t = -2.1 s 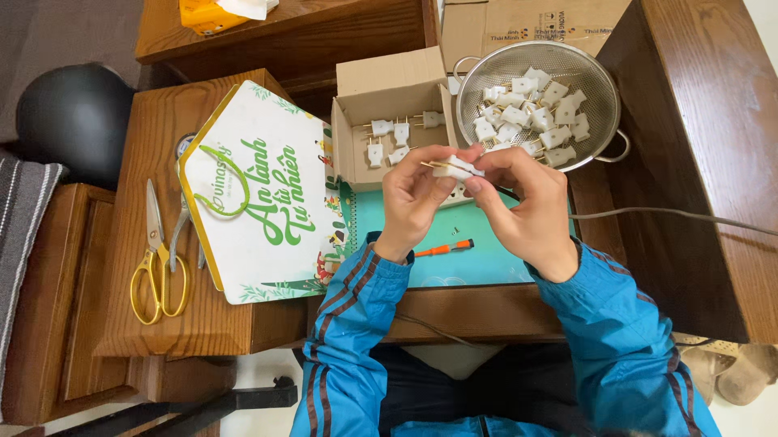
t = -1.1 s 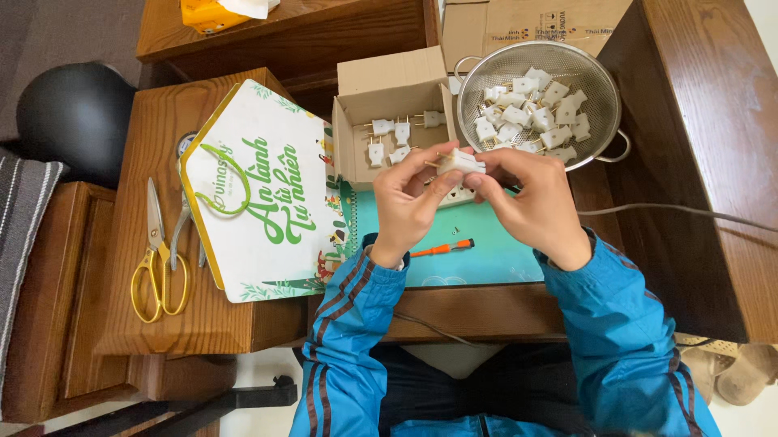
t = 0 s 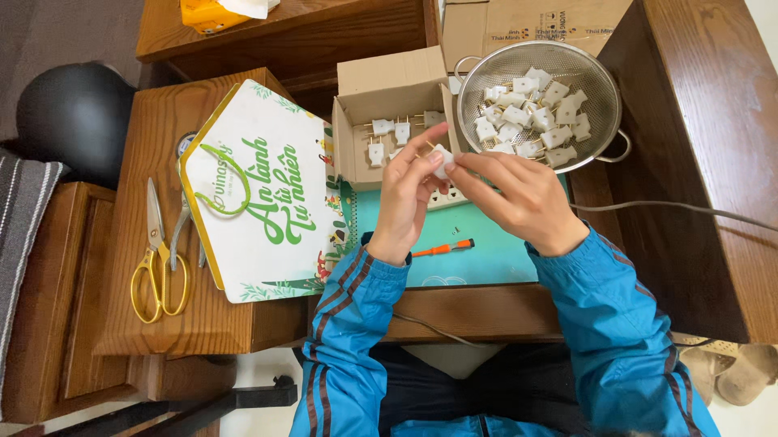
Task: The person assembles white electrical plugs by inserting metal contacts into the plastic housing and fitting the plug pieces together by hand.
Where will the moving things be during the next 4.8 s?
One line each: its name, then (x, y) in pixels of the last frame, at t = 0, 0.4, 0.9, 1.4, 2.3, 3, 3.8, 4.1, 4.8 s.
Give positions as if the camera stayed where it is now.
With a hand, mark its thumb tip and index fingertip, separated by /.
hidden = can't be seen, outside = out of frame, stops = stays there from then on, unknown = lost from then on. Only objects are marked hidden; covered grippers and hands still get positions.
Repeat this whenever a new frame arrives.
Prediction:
white plug body with brass prongs and attached cord: (440, 164) (446, 167) (462, 178) (455, 192) (457, 191) (441, 147) (455, 160) stops
white plastic plug cover half: (445, 159) (453, 165) (466, 168) (458, 183) (460, 185) (450, 144) (463, 157) (462, 159) (463, 166)
left hand: (439, 156)/(446, 129) (441, 156)/(450, 147) (469, 184)/(454, 153) (463, 199)/(451, 174) (464, 194)/(461, 175) (450, 162)/(430, 137) (457, 173)/(454, 151) (462, 175)/(449, 146) (454, 180)/(445, 140)
right hand: (463, 167)/(454, 172) (466, 171)/(462, 170) (473, 172)/(476, 163) (470, 185)/(469, 173) (470, 183)/(460, 172) (455, 167)/(453, 136) (466, 170)/(471, 146) (467, 170)/(469, 147) (466, 175)/(474, 155)

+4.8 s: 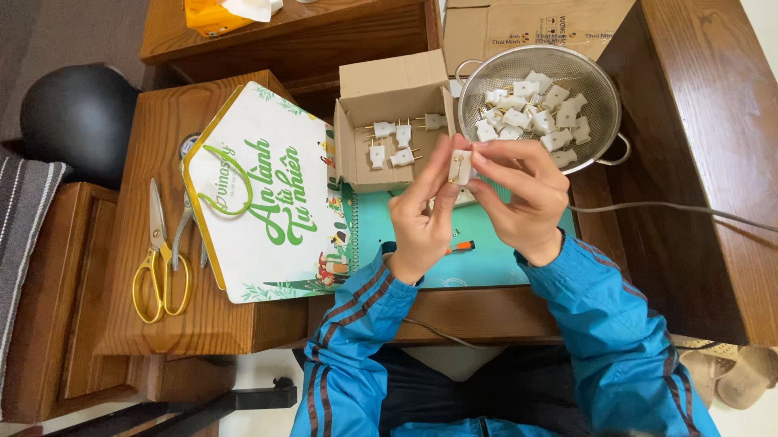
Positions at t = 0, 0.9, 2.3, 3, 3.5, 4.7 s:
white plug body with brass prongs and attached cord: (456, 168) (460, 172) (470, 182) (468, 186) (465, 167) (456, 156)
white plastic plug cover half: (466, 168) (468, 171) (475, 188) (472, 193) (469, 172) (465, 157)
left hand: (456, 182)/(448, 142) (464, 187)/(455, 156) (480, 193)/(477, 162) (477, 195)/(474, 172) (477, 182)/(473, 147) (464, 176)/(454, 141)
right hand: (468, 177)/(476, 157) (475, 178)/(475, 158) (483, 189)/(474, 165) (480, 187)/(469, 175) (481, 165)/(472, 163) (466, 169)/(472, 148)

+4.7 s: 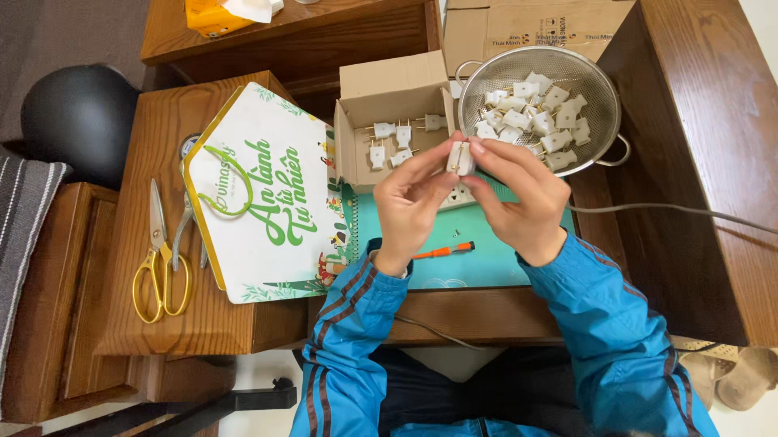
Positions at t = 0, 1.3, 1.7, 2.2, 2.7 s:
white plug body with brass prongs and attached cord: (455, 157) (451, 146) (442, 147) (402, 130) (400, 120)
white plastic plug cover half: (464, 158) (460, 149) (470, 143) (492, 149) (474, 160)
left hand: (463, 176)/(453, 142) (448, 150)/(446, 132) (430, 141)/(433, 130) (387, 130)/(391, 116) (391, 123)/(391, 106)
right hand: (465, 169)/(471, 149) (459, 156)/(461, 138) (466, 150)/(473, 121) (498, 159)/(484, 138) (459, 163)/(451, 147)

